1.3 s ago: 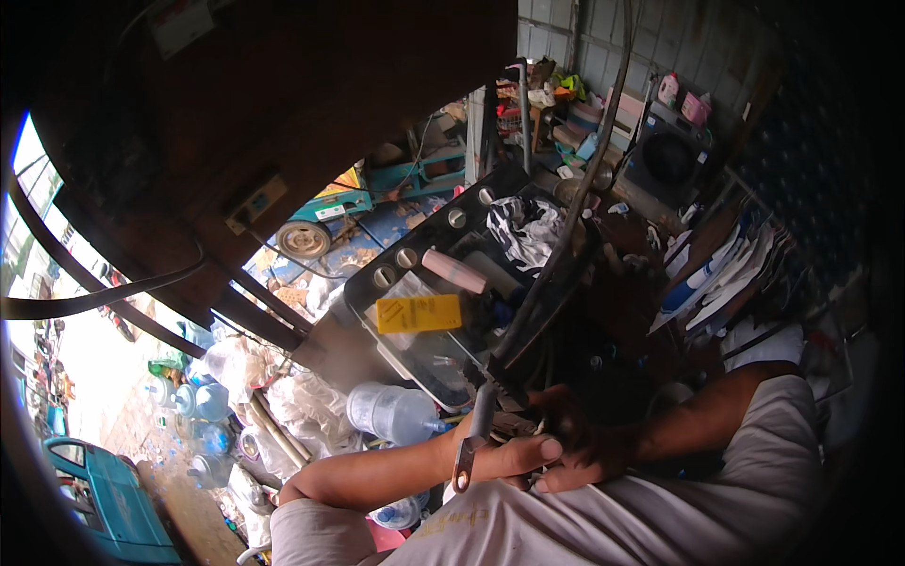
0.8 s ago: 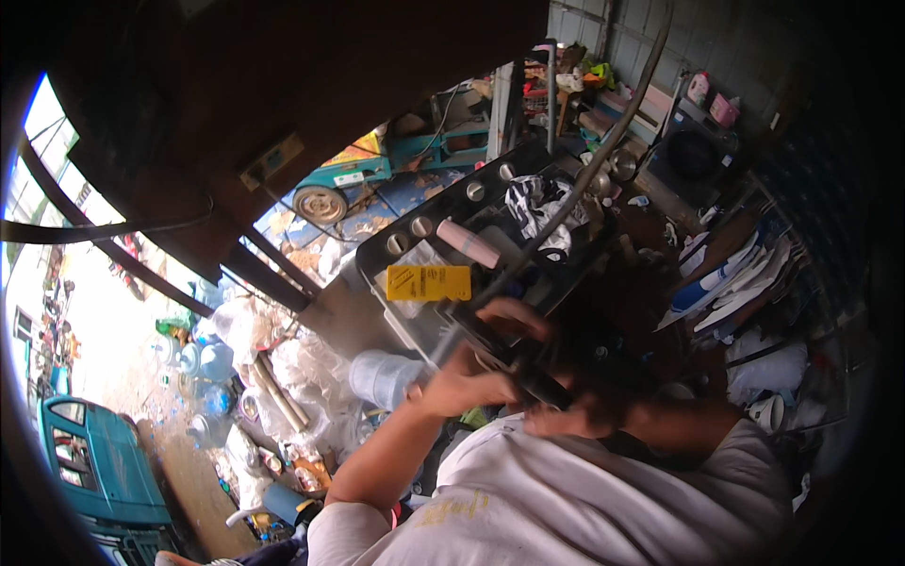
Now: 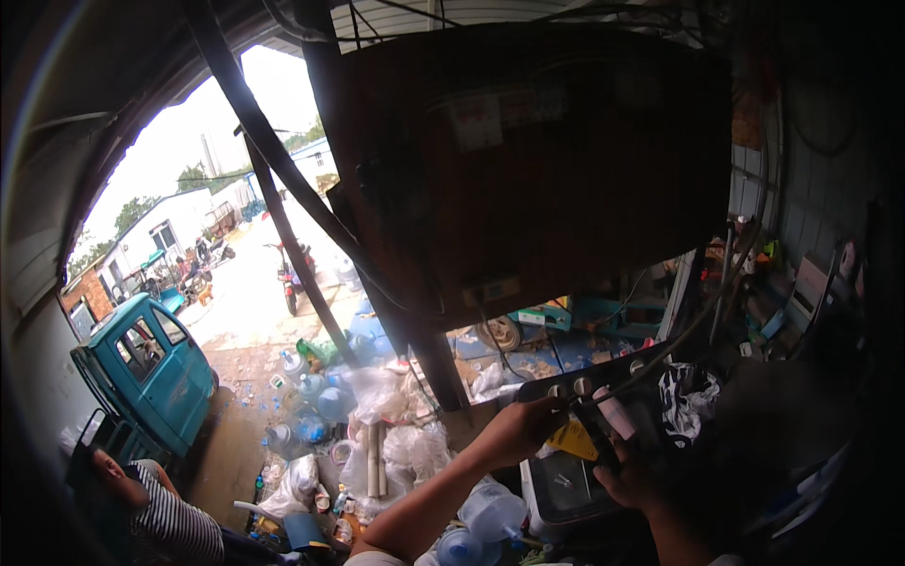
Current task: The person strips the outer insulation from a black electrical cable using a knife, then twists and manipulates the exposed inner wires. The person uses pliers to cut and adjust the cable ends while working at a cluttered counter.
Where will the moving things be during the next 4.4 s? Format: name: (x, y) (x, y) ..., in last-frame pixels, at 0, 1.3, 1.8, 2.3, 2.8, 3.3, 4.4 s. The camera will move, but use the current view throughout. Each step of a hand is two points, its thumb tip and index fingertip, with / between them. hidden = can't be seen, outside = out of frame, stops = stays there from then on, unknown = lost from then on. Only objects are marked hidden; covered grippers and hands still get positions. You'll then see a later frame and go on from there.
black long-handled pliers: (594, 429) (747, 258) (744, 251) (748, 254) (762, 266) (738, 268) (705, 271)
thick black electrical cable: (700, 318) (699, 249) (730, 224) (714, 253) (697, 336) (680, 350) (701, 267)
left hand: (561, 416)/(564, 408) (571, 379)/(562, 389) (582, 368)/(573, 390) (586, 386)/(592, 397) (611, 410)/(618, 403) (593, 420)/(591, 421) (564, 402)/(568, 397)
right hand: (593, 472)/(606, 439) (720, 260)/(714, 257) (709, 253)/(708, 268) (710, 260)/(706, 278) (731, 273)/(730, 284) (730, 269)/(723, 288) (685, 275)/(682, 298)

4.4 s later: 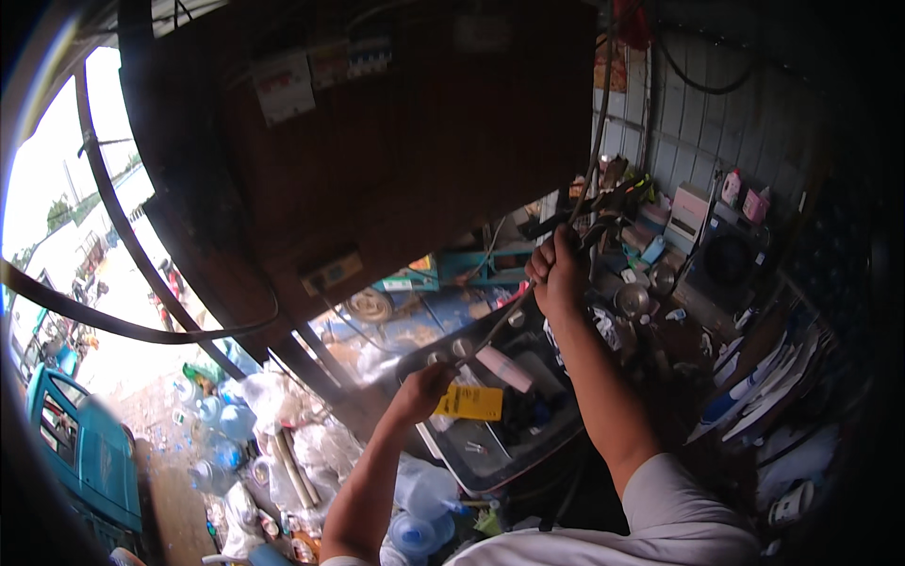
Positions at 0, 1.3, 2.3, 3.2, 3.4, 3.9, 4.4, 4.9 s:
black long-handled pliers: (583, 216) (472, 421) (482, 425) (517, 383) (511, 388) (480, 390) (455, 379) (417, 361)
thick black electrical cable: (577, 212) (522, 308) (543, 312) (487, 341) (496, 297) (476, 313) (464, 307) (496, 263)
left hand: (450, 378)/(452, 371) (412, 421)/(407, 404) (437, 411)/(437, 394) (470, 395)/(450, 371) (519, 444)/(490, 406) (517, 448)/(488, 397) (487, 402)/(463, 383) (470, 401)/(453, 382)
right hand: (559, 224)/(559, 248) (491, 448)/(493, 409) (495, 458)/(504, 425) (520, 418)/(525, 402) (508, 416)/(514, 405) (468, 411)/(482, 398) (438, 395)/(448, 379) (405, 381)/(418, 380)

